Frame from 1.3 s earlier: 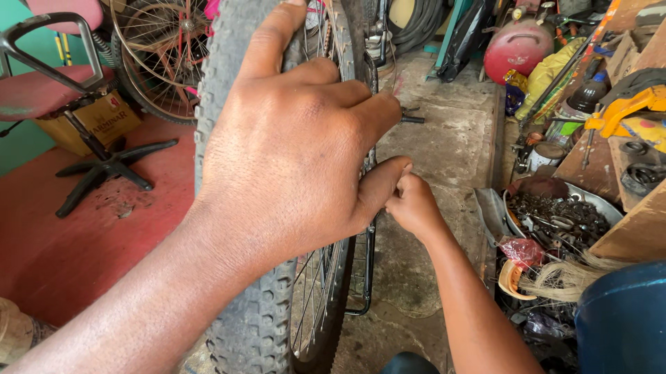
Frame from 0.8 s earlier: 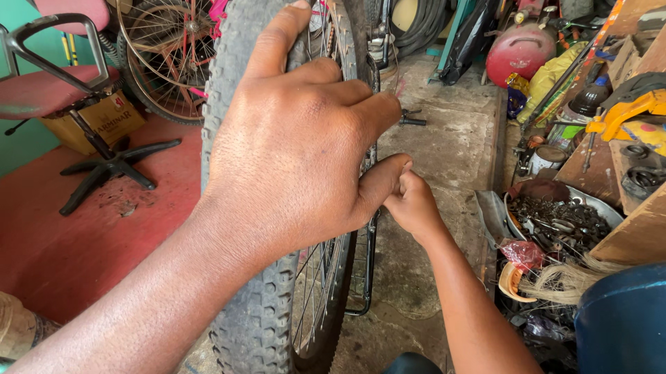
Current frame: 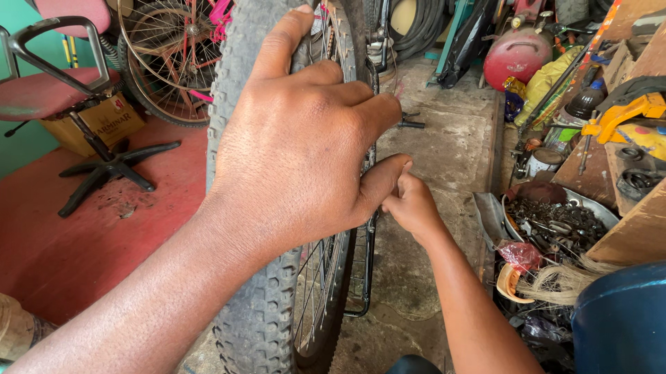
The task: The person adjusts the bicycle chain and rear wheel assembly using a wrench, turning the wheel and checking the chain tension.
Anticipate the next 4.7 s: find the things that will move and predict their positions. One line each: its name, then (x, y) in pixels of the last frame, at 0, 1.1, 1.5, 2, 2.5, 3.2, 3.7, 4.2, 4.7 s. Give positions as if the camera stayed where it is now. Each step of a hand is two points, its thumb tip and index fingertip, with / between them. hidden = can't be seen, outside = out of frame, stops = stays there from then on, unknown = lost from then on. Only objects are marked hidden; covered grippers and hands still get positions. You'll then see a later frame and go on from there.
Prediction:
bicycle wheel with knobby tire: (291, 210) (292, 207) (290, 206) (288, 208) (281, 209) (226, 214) (390, 184) (407, 199) (398, 168)
left hand: (396, 164)/(377, 120) (401, 161)/(376, 122) (404, 163)/(383, 117) (404, 163)/(376, 124) (401, 164)/(376, 127) (205, 137)/(217, 86) (335, 305)/(331, 296) (367, 298)/(364, 294) (372, 291)/(371, 285)
right hand: (377, 192)/(379, 192) (387, 179)/(382, 187) (388, 182)/(385, 190) (388, 181)/(386, 189) (386, 188)/(384, 189) (379, 189)/(379, 187) (430, 161)/(430, 146) (200, 321)/(338, 178) (189, 174)/(282, 23)

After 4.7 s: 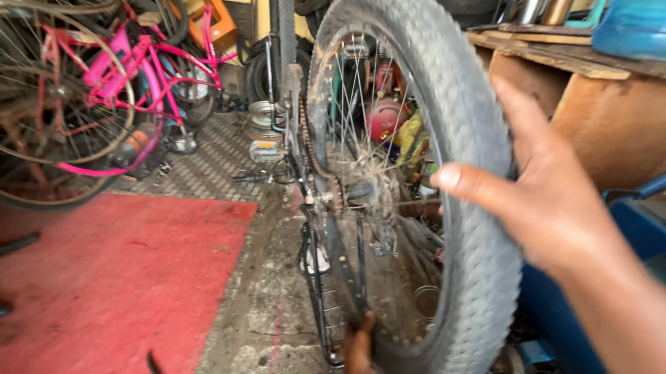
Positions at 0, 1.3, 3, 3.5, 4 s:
bicycle wheel with knobby tire: (411, 187) (423, 89) (402, 80) (401, 71) (354, 46)
rusty bicycle chain: (310, 156) (304, 116) (299, 150) stops
left hand: (369, 314)/(359, 313) (335, 146)/(318, 134) (365, 261)/(370, 266) (353, 245)/(354, 245) (286, 222)/(273, 214)
right hand: (441, 179)/(478, 83) outside unknown

